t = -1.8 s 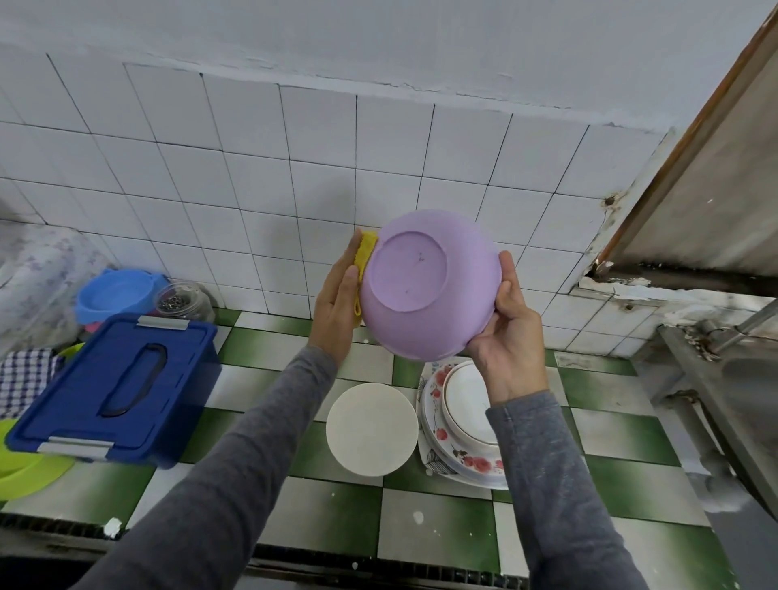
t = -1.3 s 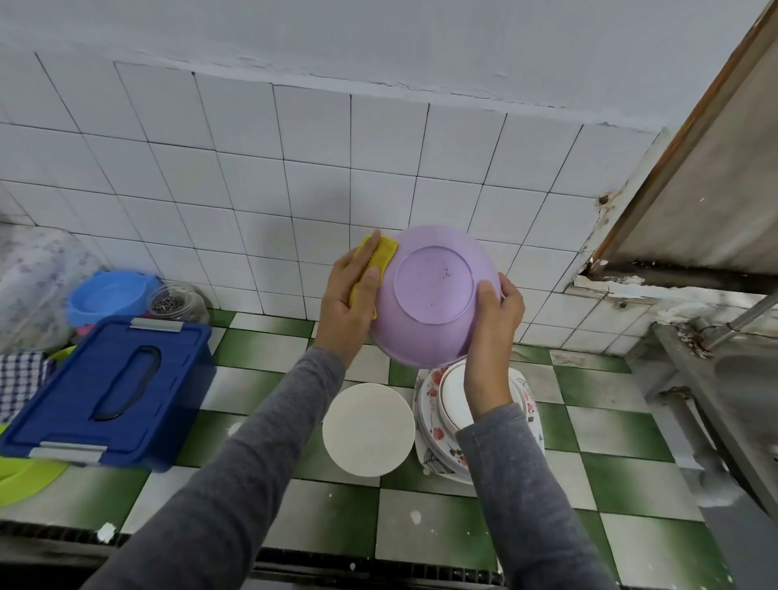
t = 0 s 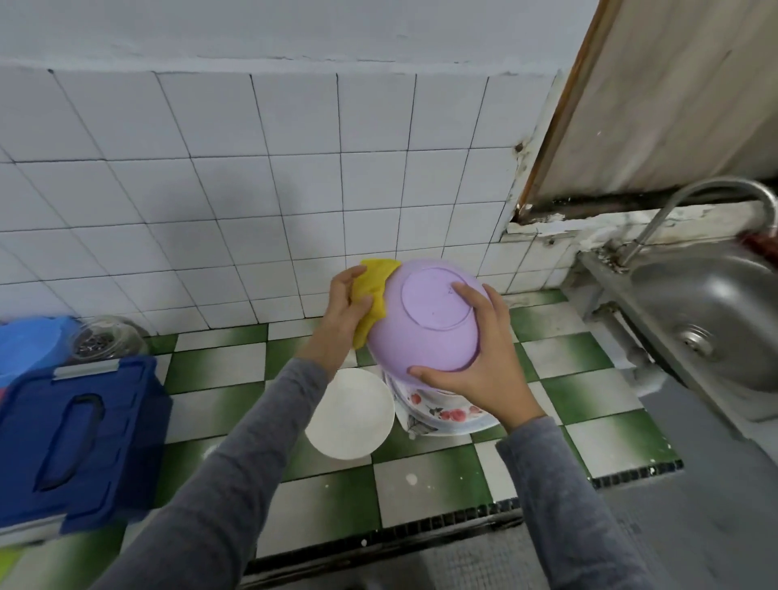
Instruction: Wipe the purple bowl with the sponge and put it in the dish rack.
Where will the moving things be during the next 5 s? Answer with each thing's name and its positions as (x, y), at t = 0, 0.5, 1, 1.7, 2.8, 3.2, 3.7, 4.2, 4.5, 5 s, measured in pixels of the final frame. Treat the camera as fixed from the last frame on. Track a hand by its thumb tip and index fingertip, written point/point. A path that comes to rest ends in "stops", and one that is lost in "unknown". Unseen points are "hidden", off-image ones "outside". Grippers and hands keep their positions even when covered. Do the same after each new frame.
purple plastic bowl: (427, 321) (639, 368) outside outside outside outside outside outside stops
yellow sponge cloth: (373, 293) (569, 322) outside outside outside outside outside outside outside outside
left hand: (373, 293)/(371, 270) (577, 323)/(579, 303) outside outside outside outside outside outside outside outside
right hand: (415, 375)/(452, 287) (623, 421)/(697, 346) outside outside outside outside outside outside outside outside

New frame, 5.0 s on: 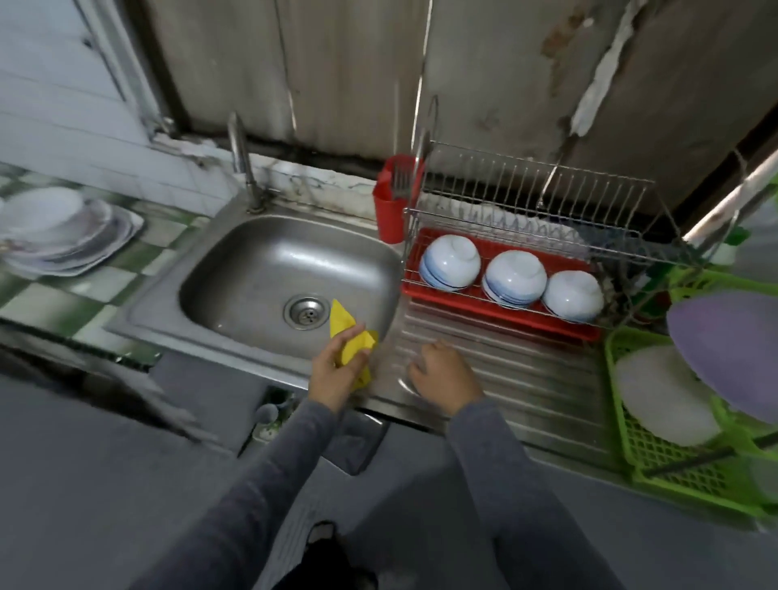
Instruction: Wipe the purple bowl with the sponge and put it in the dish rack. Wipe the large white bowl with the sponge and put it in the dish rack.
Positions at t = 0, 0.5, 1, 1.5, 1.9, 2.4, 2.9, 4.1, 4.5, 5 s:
yellow sponge cloth: (351, 342) (124, 379) outside outside outside outside outside outside outside (14, 167)
large white bowl: hidden outside outside outside outside outside outside outside outside (41, 188)
left hand: (367, 351)/(365, 324) (148, 380)/(134, 355) outside outside outside outside outside outside outside (24, 179)/(28, 156)
right hand: (412, 359)/(421, 357) (219, 360)/(225, 354) (8, 342)/(21, 337) outside outside outside outside outside outside/(28, 185) (19, 206)/(57, 189)

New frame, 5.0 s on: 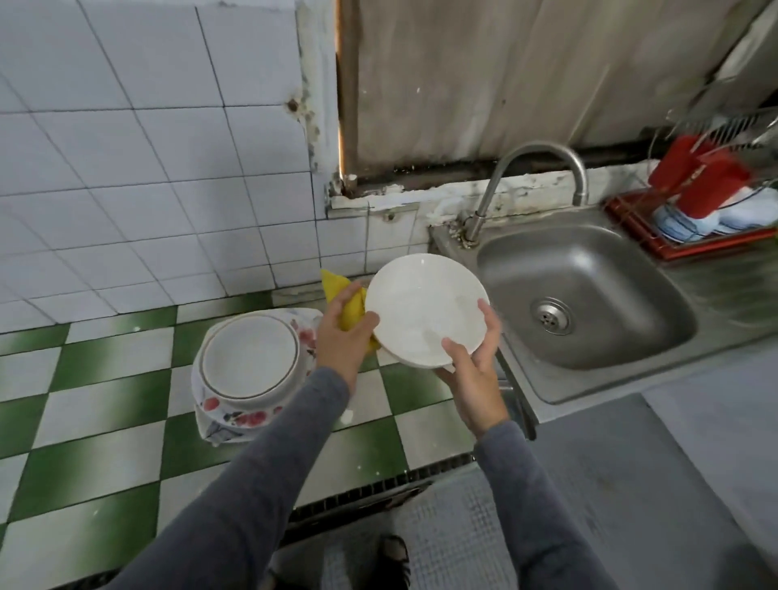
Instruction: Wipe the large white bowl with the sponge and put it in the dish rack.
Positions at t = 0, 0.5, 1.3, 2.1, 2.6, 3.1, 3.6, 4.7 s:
yellow sponge cloth: (348, 304) (483, 296) (525, 290) (502, 296) (401, 279) (280, 266) (198, 300) (183, 289)
large white bowl: (427, 310) (581, 310) (632, 311) (614, 295) (478, 300) (272, 313) (153, 341) (141, 316)
left hand: (377, 312)/(365, 282) (502, 299)/(498, 273) (544, 294)/(542, 269) (523, 300)/(519, 274) (427, 297)/(418, 263) (297, 301)/(265, 259) (225, 329)/(228, 290) (240, 301)/(223, 261)
right hand: (443, 342)/(473, 301) (596, 334)/(621, 302) (621, 330)/(632, 290) (600, 331)/(594, 287) (504, 307)/(513, 271) (318, 285)/(314, 266) (204, 309)/(195, 285) (196, 266)/(181, 248)

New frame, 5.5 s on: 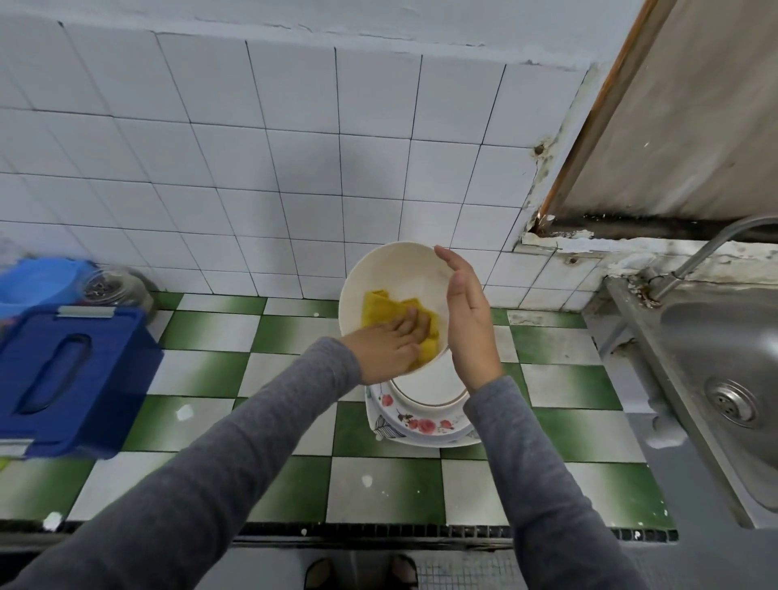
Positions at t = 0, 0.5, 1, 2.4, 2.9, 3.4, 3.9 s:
yellow sponge cloth: (399, 321) (393, 280) (384, 260) (399, 293) (415, 314) (360, 246) (309, 266)
large white bowl: (399, 307) (377, 299) (366, 301) (384, 287) (405, 291) (402, 307) (402, 300)
left hand: (420, 342)/(421, 315) (414, 306)/(417, 264) (410, 292)/(407, 246) (431, 322)/(434, 291) (429, 336)/(451, 294) (373, 246)/(378, 217) (312, 250)/(277, 225)
right hand: (457, 265)/(434, 247) (441, 269)/(421, 250) (430, 264)/(411, 247) (453, 248)/(428, 235) (457, 249)/(439, 248) (466, 279)/(448, 267) (461, 280)/(449, 255)

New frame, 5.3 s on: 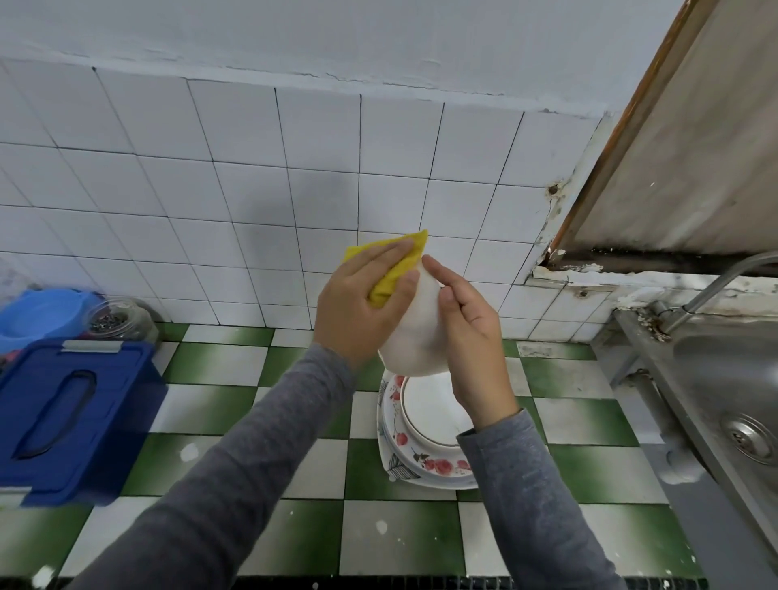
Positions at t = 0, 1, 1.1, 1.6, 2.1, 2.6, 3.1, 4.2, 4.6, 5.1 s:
yellow sponge cloth: (389, 264) (361, 266) (366, 264) (393, 264) (374, 264) (377, 262) (376, 257) (346, 271) (383, 299) (540, 357)
large white bowl: (413, 319) (415, 269) (414, 269) (405, 312) (429, 294) (431, 304) (435, 306) (378, 331) (424, 355) (644, 449)
left hand: (409, 269)/(408, 241) (374, 281)/(351, 235) (387, 286)/(371, 242) (401, 279)/(407, 248) (368, 269)/(381, 235) (372, 265)/(380, 230) (378, 260)/(380, 226) (338, 271)/(359, 248) (380, 302)/(381, 281) (541, 354)/(552, 346)
right hand: (442, 285)/(425, 262) (468, 268)/(481, 248) (466, 266)/(478, 246) (435, 276)/(427, 242) (495, 278)/(489, 252) (486, 314)/(493, 279) (492, 282)/(496, 279) (362, 390)/(409, 285) (401, 401)/(463, 318) (600, 482)/(694, 420)

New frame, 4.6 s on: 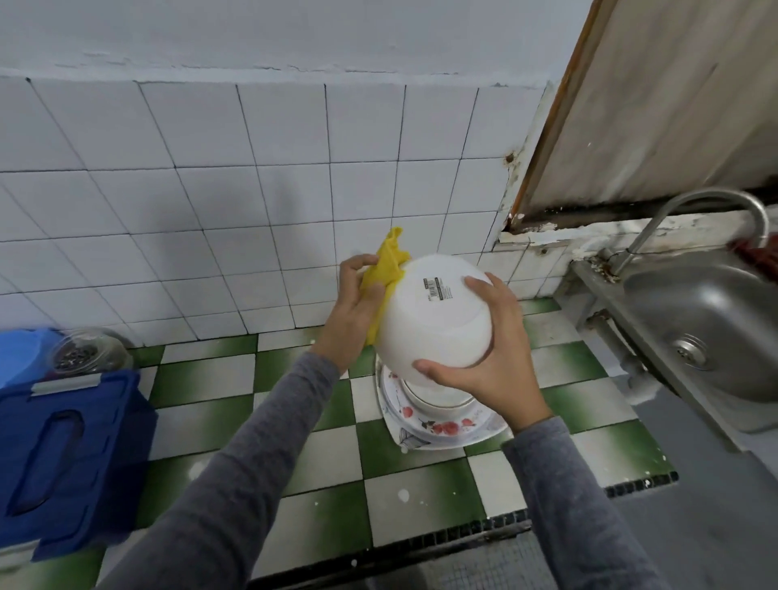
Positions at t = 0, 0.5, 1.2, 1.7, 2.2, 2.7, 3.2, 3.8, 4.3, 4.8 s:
yellow sponge cloth: (385, 277) (532, 306) outside outside outside outside outside outside outside outside
large white bowl: (435, 321) (611, 359) outside outside outside outside outside outside outside outside
left hand: (384, 280)/(380, 261) (532, 303)/(541, 294) outside outside outside outside outside outside outside outside
right hand: (420, 366)/(462, 282) (601, 397)/(663, 333) outside outside outside outside outside outside outside outside

